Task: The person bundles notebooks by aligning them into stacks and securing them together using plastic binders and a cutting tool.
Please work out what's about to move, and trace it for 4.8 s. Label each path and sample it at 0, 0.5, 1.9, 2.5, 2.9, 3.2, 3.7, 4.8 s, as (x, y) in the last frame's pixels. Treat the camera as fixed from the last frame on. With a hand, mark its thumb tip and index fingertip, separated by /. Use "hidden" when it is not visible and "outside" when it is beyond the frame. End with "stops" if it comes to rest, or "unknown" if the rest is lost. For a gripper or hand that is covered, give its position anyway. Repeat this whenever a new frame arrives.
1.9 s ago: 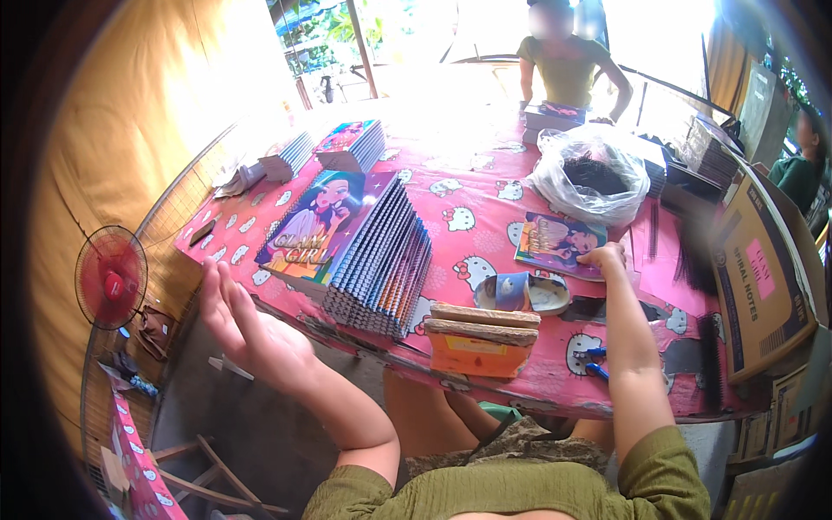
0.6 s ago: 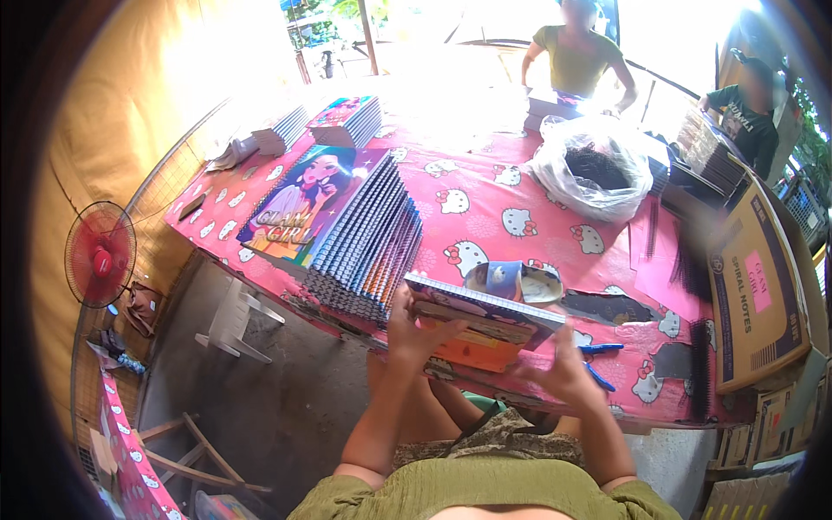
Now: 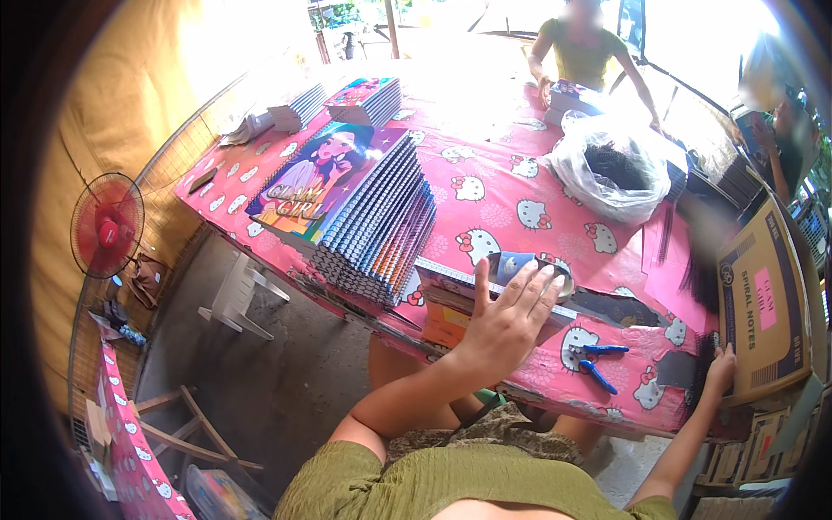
Glam Girl notebook: (478, 294) (477, 293) (478, 296) (486, 296) (502, 295) (512, 303) (512, 303) (485, 291)
blue slide sandal: (523, 270) (523, 270) (523, 270) (629, 296) (598, 270) (607, 270) (570, 254) (590, 282)
black spiral binding coil: hidden (570, 321) (549, 319) (548, 315) (559, 303) (549, 301) (542, 293) (522, 289)
left hand: (549, 322)/(559, 282) (554, 319)/(550, 306) (533, 326)/(532, 307) (539, 322)/(521, 302) (543, 319)/(527, 273) (502, 302)/(485, 267) (490, 293)/(458, 266) (448, 342)/(422, 344)
right hand: (719, 346)/(727, 341) (589, 335)/(593, 322) (571, 322)/(572, 308) (588, 295)/(593, 271) (582, 293)/(589, 276) (564, 291)/(566, 268) (540, 276)/(539, 256) (591, 370)/(614, 332)

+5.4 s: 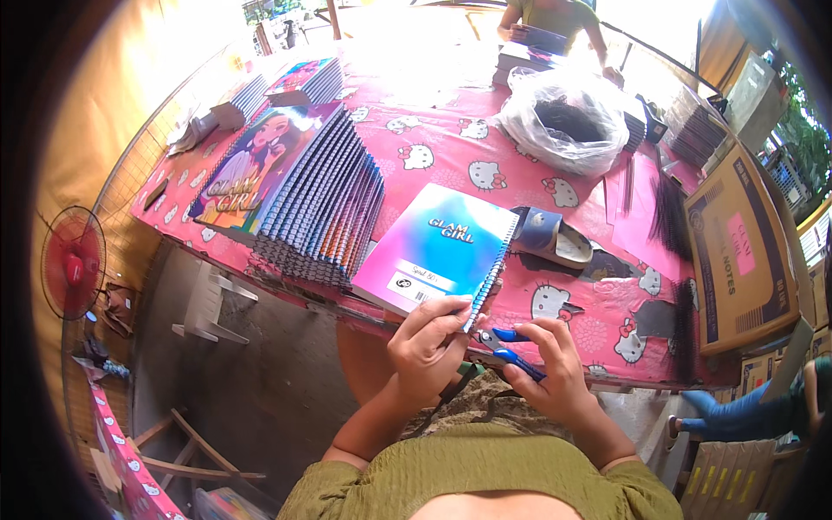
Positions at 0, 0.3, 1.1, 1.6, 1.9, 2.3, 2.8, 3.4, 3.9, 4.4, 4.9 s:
Glam Girl notebook: (437, 252) (433, 255) (162, 179) (266, 184) (269, 180) (274, 156) (274, 156) (262, 162) (257, 157) stops
orange wooden notebook holder: hidden hidden (447, 278) (469, 258) (487, 246) (520, 205) (502, 157) stops
blue-handled cutting pliers: (507, 348) (507, 347) (491, 302) (511, 257) (529, 239) (565, 207) (528, 133) (350, 92) (353, 199) (311, 221) (324, 225)
black spiral binding coil: (491, 273) (487, 274) (175, 180) (295, 181) (297, 178) (305, 158) (305, 158) (296, 172) (295, 154) stops
tall stack of spiral notebooks: (296, 195) (296, 195) (296, 195) (296, 195) (296, 195) (296, 195) (296, 195) (292, 196) (272, 185) stops
left hand: (466, 325)/(468, 313) (460, 325)/(466, 314) (201, 23)/(195, 41) (333, 101)/(331, 109) (336, 99)/(334, 103) (234, 124)/(257, 101) (228, 243)/(199, 204) (235, 237)/(228, 190) (302, 247)/(260, 231) (278, 241)/(265, 237) (271, 244)/(261, 249)
right hand: (506, 369)/(521, 326) (508, 362)/(513, 336) (464, 334)/(485, 288) (512, 279)/(526, 251) (525, 262)/(539, 230) (550, 225)/(573, 203) (506, 147)/(533, 126) (325, 93)/(350, 90) (360, 223)/(370, 183) (315, 242)/(323, 198) (317, 244)/(366, 222)

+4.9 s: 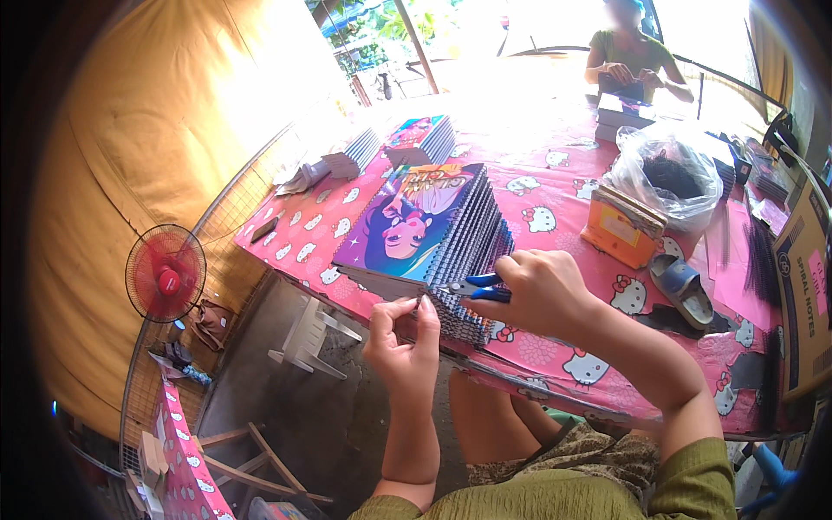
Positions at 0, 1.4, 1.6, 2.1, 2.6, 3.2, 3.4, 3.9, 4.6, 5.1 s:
blue-handled cutting pliers: (476, 289) (479, 303) (492, 301) (490, 302) (482, 311) (501, 314) (490, 316) (500, 324) (499, 325) (503, 311)
bunch of black coil offcuts: hidden (418, 320) (420, 321) (425, 325) (423, 329) (426, 334) (430, 333) (433, 334) (447, 333) (441, 331)
left hand: (424, 303)/(414, 307) (438, 309)/(412, 302) (439, 311)/(416, 307) (446, 313)/(421, 305) (447, 318)/(423, 311) (449, 324)/(425, 315) (453, 322)/(430, 313) (457, 326)/(435, 318) (472, 329)/(453, 319) (465, 323)/(449, 316)
right hand: (469, 306)/(512, 287) (475, 324)/(513, 302) (480, 314)/(517, 287) (482, 319)/(516, 289) (478, 323)/(514, 302) (491, 329)/(521, 302) (485, 335)/(517, 312) (498, 340)/(526, 321) (495, 340)/(528, 321) (500, 330)/(528, 296)

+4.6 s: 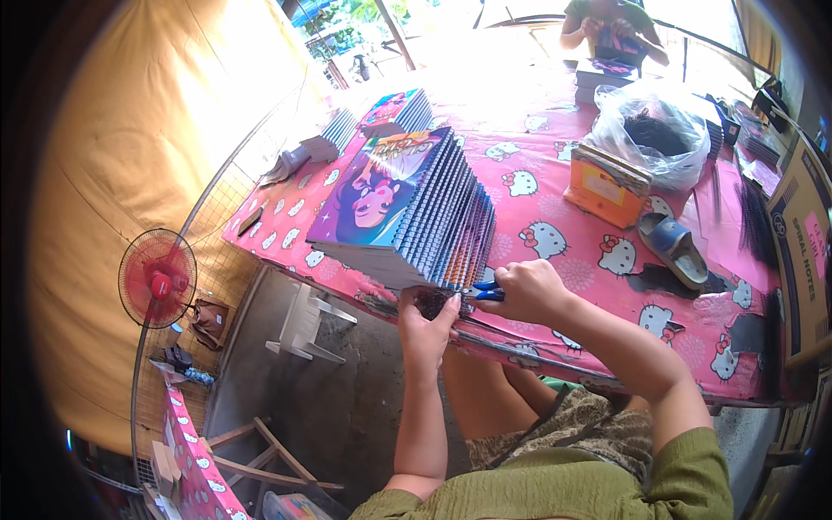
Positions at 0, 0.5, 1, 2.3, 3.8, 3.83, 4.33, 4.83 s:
blue-handled cutting pliers: (482, 291) (485, 277) (484, 282) (497, 290) (574, 282) (572, 282) (578, 264) (468, 253)
bunch of black coil offcuts: (429, 303) (423, 302) (429, 299) (441, 308) (615, 191) (624, 176) hidden hidden
left hand: (454, 297)/(435, 288) (446, 291)/(430, 286) (453, 286)/(432, 284) (464, 305)/(441, 293) (616, 168)/(619, 167) (623, 151)/(627, 152) (660, 195)/(591, 129) (453, 187)/(448, 146)
right hand: (480, 308)/(513, 286) (483, 296)/(510, 260) (482, 300)/(514, 278) (494, 302)/(520, 277) (562, 241)/(540, 268) (560, 242)/(539, 269) (585, 233)/(544, 264) (465, 279)/(468, 242)

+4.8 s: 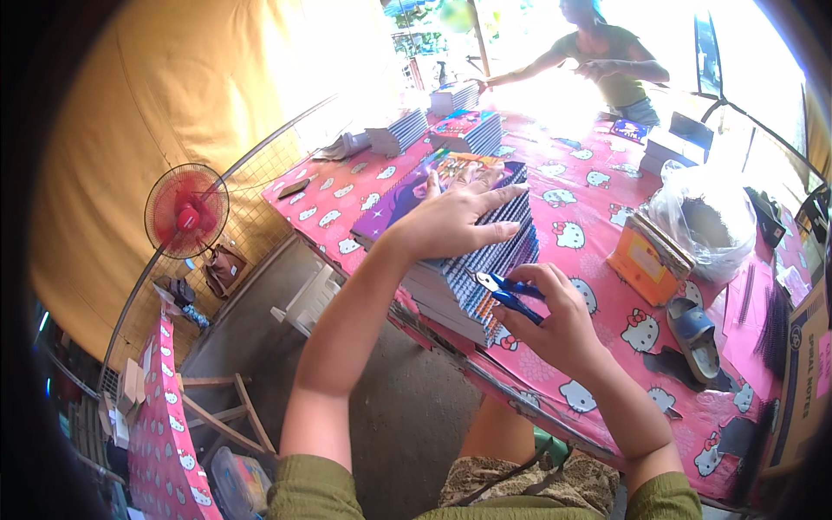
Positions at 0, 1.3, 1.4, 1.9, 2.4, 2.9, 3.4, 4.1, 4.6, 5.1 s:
blue-handled cutting pliers: (508, 292) (491, 298) (489, 297) (494, 303) (497, 306) (493, 307) (498, 312) (498, 318) (499, 339) (517, 339)
left hand: (512, 224)/(517, 181) (506, 246)/(492, 239) (508, 246)/(491, 241) (515, 246)/(480, 253) (516, 241)/(477, 259) (518, 265)/(486, 257) (517, 273)/(473, 258) (511, 275)/(472, 259) unknown
right hand: (499, 317)/(512, 282) (488, 316)/(499, 279) (491, 304)/(496, 300) (490, 318)/(498, 290) (492, 322)/(502, 296) (495, 328)/(501, 291) (496, 330)/(504, 296) (491, 330)/(496, 309) (491, 347)/(497, 338) (508, 360)/(505, 333)

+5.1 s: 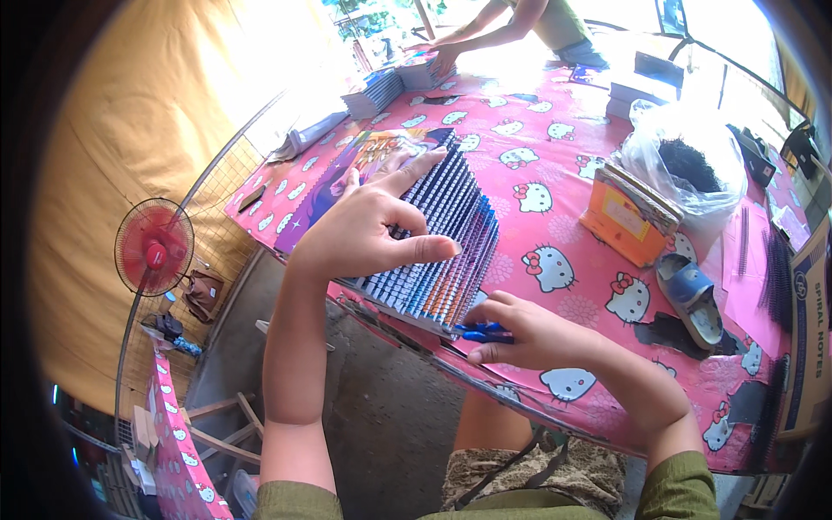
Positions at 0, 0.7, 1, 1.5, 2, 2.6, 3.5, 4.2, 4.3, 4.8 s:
blue-handled cutting pliers: (478, 333) (486, 327) (518, 287) (515, 284) (449, 311) (455, 307) (458, 316) (465, 313) (464, 310) (483, 318)
left hand: (448, 263)/(412, 250) (447, 259)/(411, 251) (450, 258)/(416, 248) (445, 257)/(409, 249) (450, 251)/(412, 246) (451, 253)/(418, 241) (448, 247)/(412, 242) (450, 249)/(416, 237) (450, 252)/(417, 235) (447, 243)/(411, 239)
right hand: (469, 361)/(467, 325) (492, 344)/(493, 315) (518, 301)/(525, 278) (510, 298)/(516, 273) (449, 327)/(452, 287) (458, 325)/(462, 286) (454, 335)/(464, 301) (472, 327)/(471, 298) (469, 325)/(475, 301) (484, 334)/(483, 299)

